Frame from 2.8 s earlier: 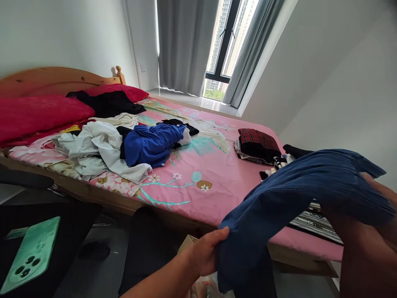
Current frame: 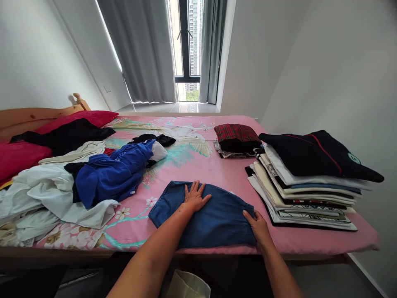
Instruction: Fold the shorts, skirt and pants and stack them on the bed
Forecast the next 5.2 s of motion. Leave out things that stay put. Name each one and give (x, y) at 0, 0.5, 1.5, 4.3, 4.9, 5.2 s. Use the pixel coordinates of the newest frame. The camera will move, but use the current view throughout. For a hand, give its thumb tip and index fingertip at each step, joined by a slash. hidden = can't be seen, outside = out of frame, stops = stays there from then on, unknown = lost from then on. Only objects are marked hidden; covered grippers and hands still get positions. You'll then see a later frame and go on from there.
dark teal-blue shorts: (206, 217) (201, 217) (159, 221) (178, 230) stops
left hand: (211, 194)/(204, 183) (220, 206)/(216, 193) (177, 215)/(184, 211) (166, 229)/(182, 224) (151, 253)/(156, 255) (156, 257)/(157, 239)
right hand: (243, 210)/(245, 208) (244, 211)/(245, 206) (193, 220)/(194, 211) (184, 204)/(192, 190) (176, 205)/(182, 190) (179, 206)/(184, 190)

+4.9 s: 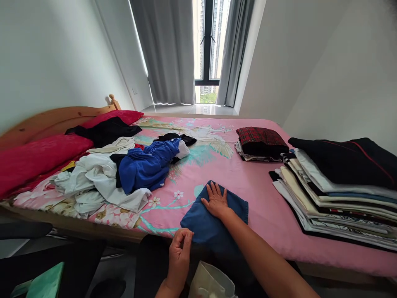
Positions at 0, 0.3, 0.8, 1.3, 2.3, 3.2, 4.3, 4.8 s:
dark teal-blue shorts: (215, 218) (215, 218) (215, 218) (215, 217) (213, 214) (215, 214) (260, 128) (259, 128)
left hand: (191, 234)/(193, 237) (191, 239)/(191, 225) (194, 237)/(198, 231) (195, 239)/(197, 237) (169, 219)/(168, 216) (227, 224)/(225, 202) unknown
right hand: (203, 197)/(208, 185) (205, 199)/(210, 185) (248, 233)/(249, 227) (234, 221)/(235, 220) (234, 205)/(225, 209) (229, 212)/(225, 208) (266, 133)/(267, 131) (264, 132)/(266, 131)

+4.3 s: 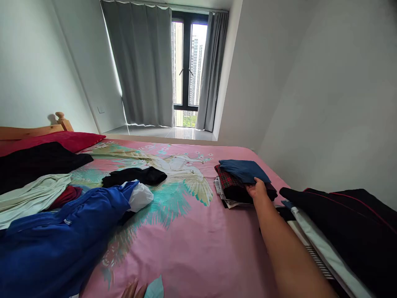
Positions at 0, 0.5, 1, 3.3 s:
royal blue shorts with white stripes: (62, 236) (62, 236) (62, 236) outside
right hand: (252, 177)/(253, 173) (250, 175)/(252, 173) (242, 192)/(246, 189) outside

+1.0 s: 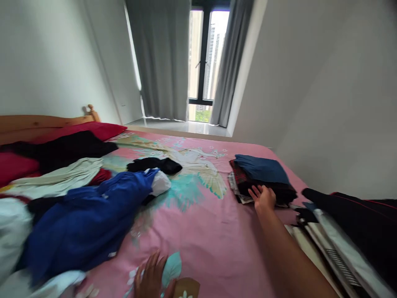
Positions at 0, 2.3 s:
royal blue shorts with white stripes: (86, 223) outside
left hand: (170, 278)/(167, 258) outside
right hand: (261, 187)/(265, 185) outside

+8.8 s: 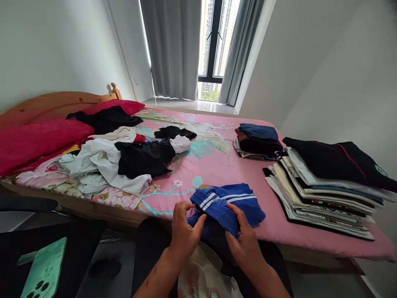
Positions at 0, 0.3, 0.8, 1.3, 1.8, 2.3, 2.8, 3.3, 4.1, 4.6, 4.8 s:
royal blue shorts with white stripes: (226, 210) (228, 212) (230, 214) (246, 200) (262, 171) (243, 208) (232, 186) (236, 205) (228, 148) (216, 188) (216, 188)
left hand: (202, 213)/(195, 204) (215, 199)/(224, 190) (199, 193)/(204, 184) (190, 187)/(196, 173) (187, 123)/(199, 99) (178, 140)/(194, 138) (168, 139)/(179, 139) (176, 146)/(171, 155) (195, 150)/(196, 141) (184, 214)/(181, 206) (187, 210)/(183, 207)
right hand: (231, 230)/(228, 205) (245, 207)/(241, 185) (258, 203)/(249, 204) (301, 199)/(290, 177) outside (344, 140)/(319, 132) (314, 144)/(303, 146) unknown

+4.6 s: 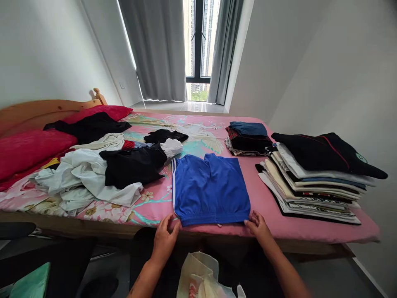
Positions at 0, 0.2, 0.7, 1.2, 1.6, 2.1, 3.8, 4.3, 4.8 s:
royal blue shorts with white stripes: (210, 190) (210, 191) (210, 190) (209, 190) (211, 194) (227, 210) (208, 117) (205, 194) (204, 193)
left hand: (178, 222)/(174, 214) (181, 217)/(178, 214) (184, 224)/(189, 210) (175, 225)/(190, 216) (179, 228)/(188, 222) (154, 203)/(158, 194) (161, 57)/(153, 64) (181, 243)/(191, 228) (215, 224)/(217, 212)
right hand: (247, 219)/(251, 211) (248, 220)/(248, 210) (248, 221)/(248, 206) (252, 226)/(240, 217) (255, 228)/(247, 219) (301, 200)/(294, 182) (284, 63)/(279, 69) (257, 220)/(252, 208) (244, 207)/(245, 210)

